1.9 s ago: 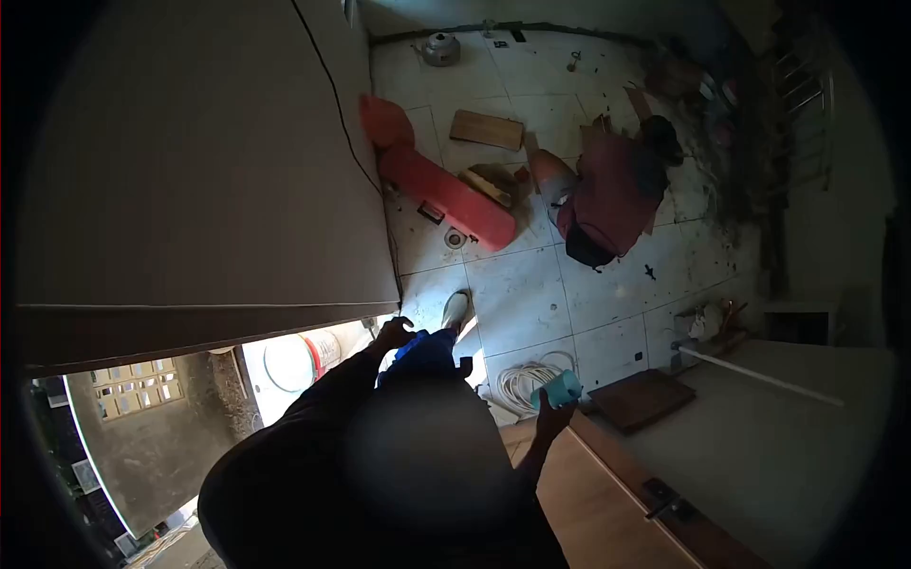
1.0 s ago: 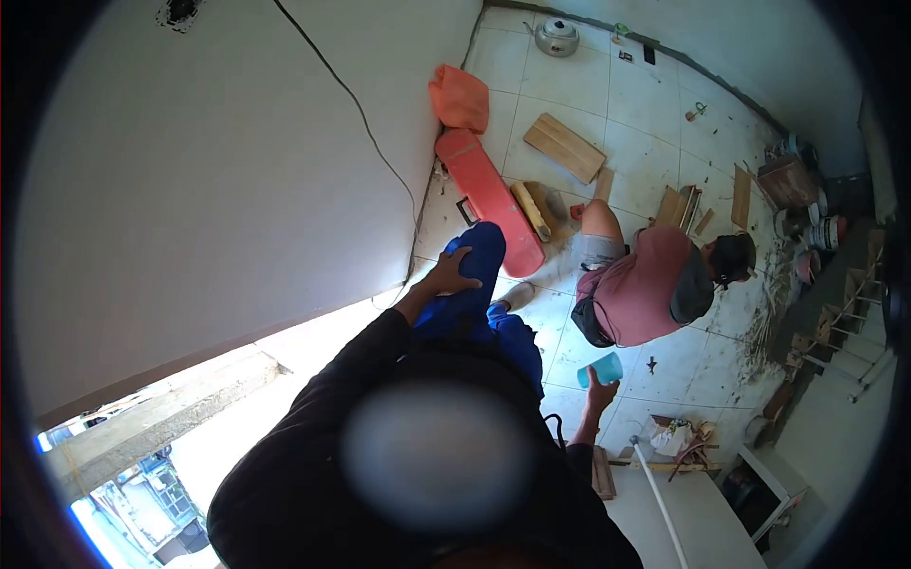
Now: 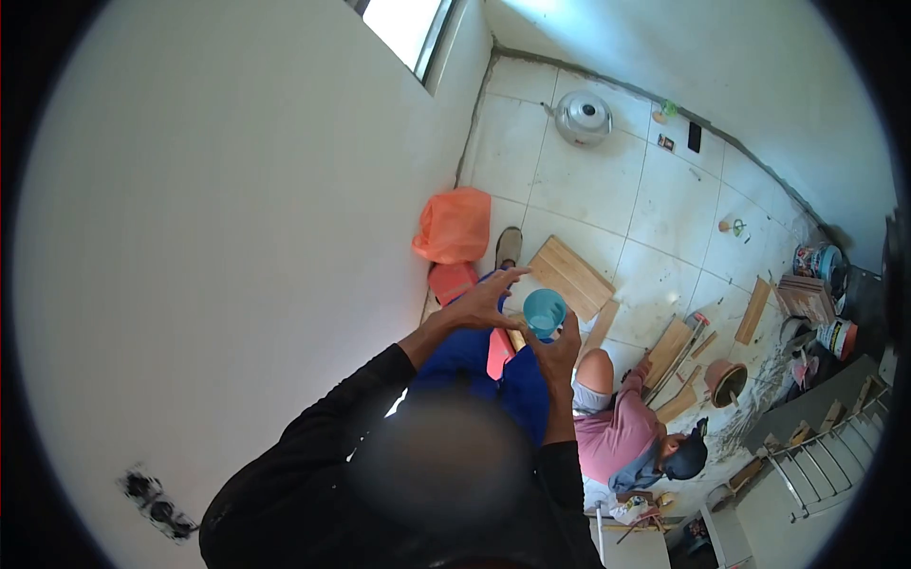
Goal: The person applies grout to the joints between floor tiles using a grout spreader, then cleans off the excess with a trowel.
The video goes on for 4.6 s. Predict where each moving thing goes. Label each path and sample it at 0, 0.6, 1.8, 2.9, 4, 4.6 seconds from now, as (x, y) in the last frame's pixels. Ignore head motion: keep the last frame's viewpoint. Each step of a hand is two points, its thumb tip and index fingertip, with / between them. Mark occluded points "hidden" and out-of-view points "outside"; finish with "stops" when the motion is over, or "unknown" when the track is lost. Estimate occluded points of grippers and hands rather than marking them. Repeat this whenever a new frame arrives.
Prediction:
teal plastic cup: (544, 312) (521, 94) (501, 27) (497, 64) stops
dark-framed window sash: (403, 26) (403, 26) (403, 26) (403, 26) outside outside
left hand: (523, 327)/(528, 270) (531, 99)/(517, 72) (506, 32)/(507, 16) (516, 42)/(499, 28) unknown
right hand: (527, 326)/(560, 303) (590, 179)/(613, 165) (560, 136)/(580, 134) (575, 141)/(594, 141) outside outside

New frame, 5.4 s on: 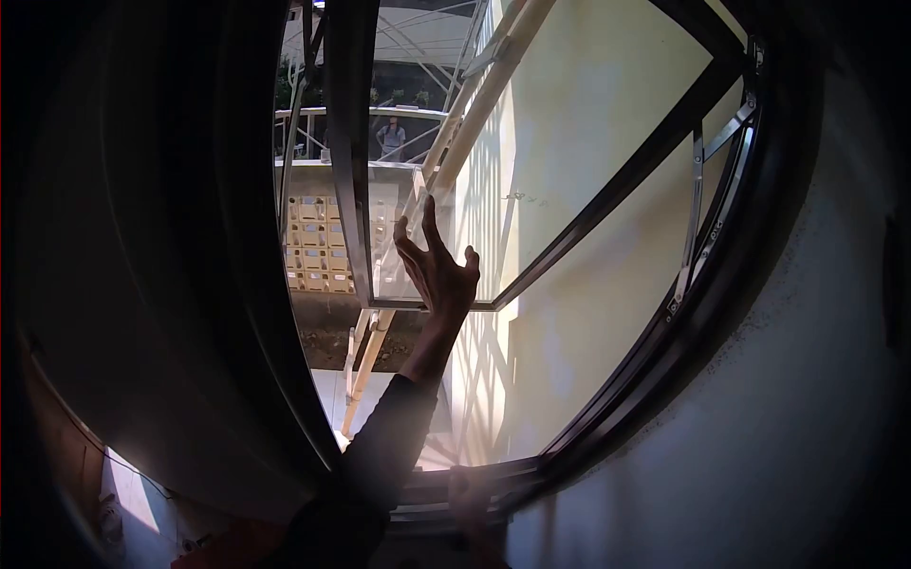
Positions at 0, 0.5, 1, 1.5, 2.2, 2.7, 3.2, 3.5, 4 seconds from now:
dark-framed window sash: (512, 156) (509, 153) (475, 298) (341, 489) stops
left hand: (464, 250)/(430, 199) (453, 472)/(447, 429) outside outside outside outside unknown
right hand: (454, 476)/(455, 469) (453, 231)/(525, 185) (439, 268)/(489, 224) (298, 535)/(307, 533) (265, 553)/(271, 560) (241, 568)/(252, 566) (103, 503)/(112, 505) (122, 509)/(129, 510) unknown

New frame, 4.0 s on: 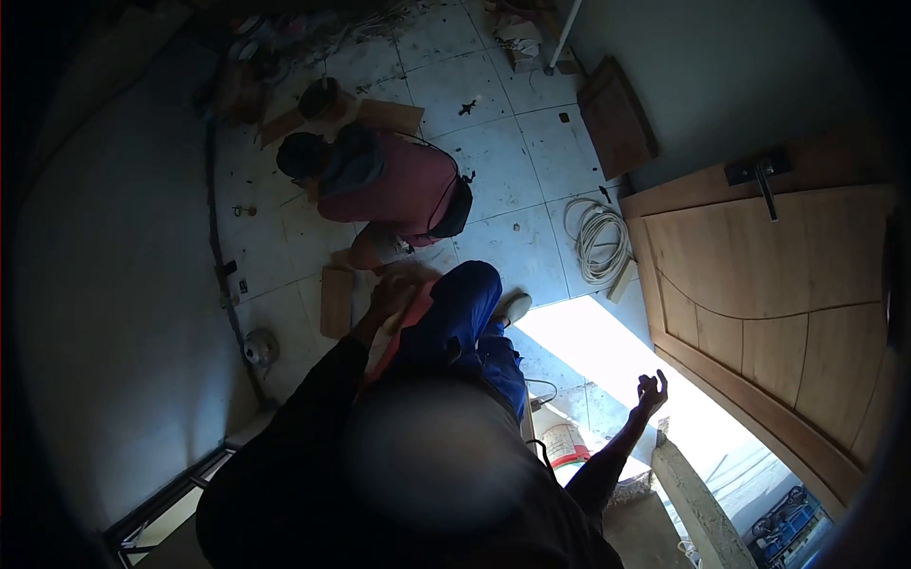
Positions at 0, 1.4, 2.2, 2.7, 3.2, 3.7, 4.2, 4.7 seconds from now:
left hand: (410, 286)/(406, 274) (414, 13)/(415, 20) outside outside outside outside outside unknown
right hand: (647, 376)/(653, 367) outside outside outside outside outside outside outside

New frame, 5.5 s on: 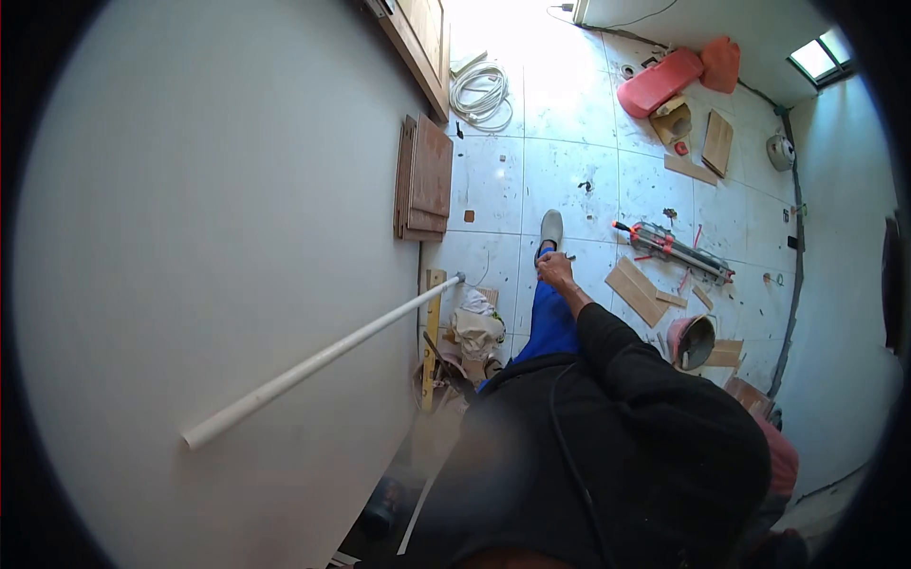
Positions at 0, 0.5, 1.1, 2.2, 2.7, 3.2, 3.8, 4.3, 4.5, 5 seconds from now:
left hand: outside (454, 299)/(440, 312) outside outside outside outside outside outside outside outside
right hand: (541, 263)/(538, 263) (567, 60)/(559, 62) (634, 37)/(634, 42) outside outside outside outside outside outside outside

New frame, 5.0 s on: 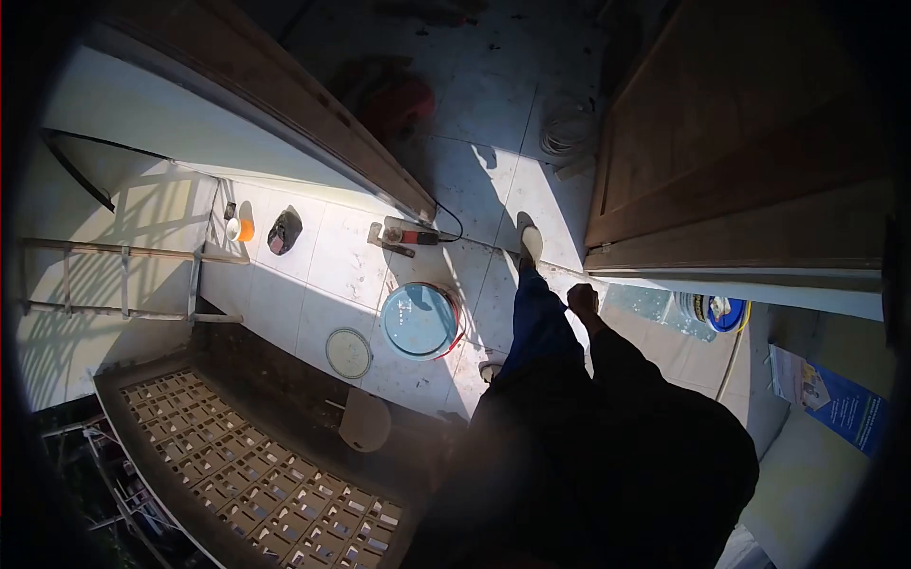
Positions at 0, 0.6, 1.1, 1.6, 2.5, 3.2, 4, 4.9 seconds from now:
left hand: (442, 431)/(438, 426) (467, 234)/(465, 235) (437, 71)/(437, 76) outside outside outside outside outside
right hand: (570, 290)/(571, 294) (593, 126)/(586, 125) (605, 78)/(598, 77) (580, 17)/(579, 21) outside outside outside outside

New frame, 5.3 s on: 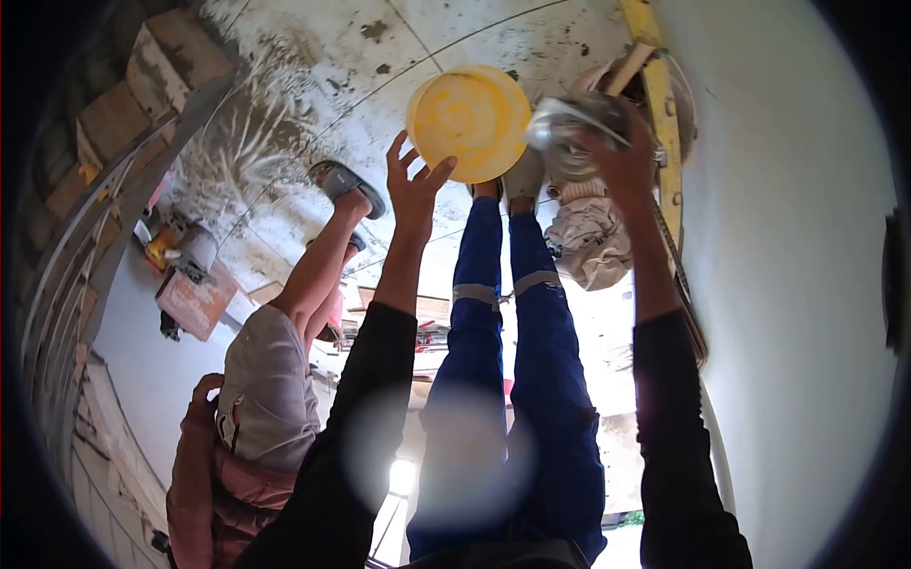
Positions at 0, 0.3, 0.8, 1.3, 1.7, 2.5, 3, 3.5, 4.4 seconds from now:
yellow plastic tub: (468, 124) (474, 120) (482, 136) (478, 145) (467, 140) hidden hidden hidden hidden
metal sink drain strainers: (576, 131) (622, 159) (606, 144) (608, 141) (609, 145) (609, 145) hidden hidden hidden
left hand: (455, 162)/(410, 133) (452, 156)/(411, 129) (465, 168)/(420, 140) (461, 179)/(417, 152) (446, 177)/(400, 153) unknown
right hand: (576, 132)/(601, 101) (623, 160)/(639, 136) (615, 150)/(634, 135) (614, 160)/(641, 144) (623, 199)/(636, 188) unknown

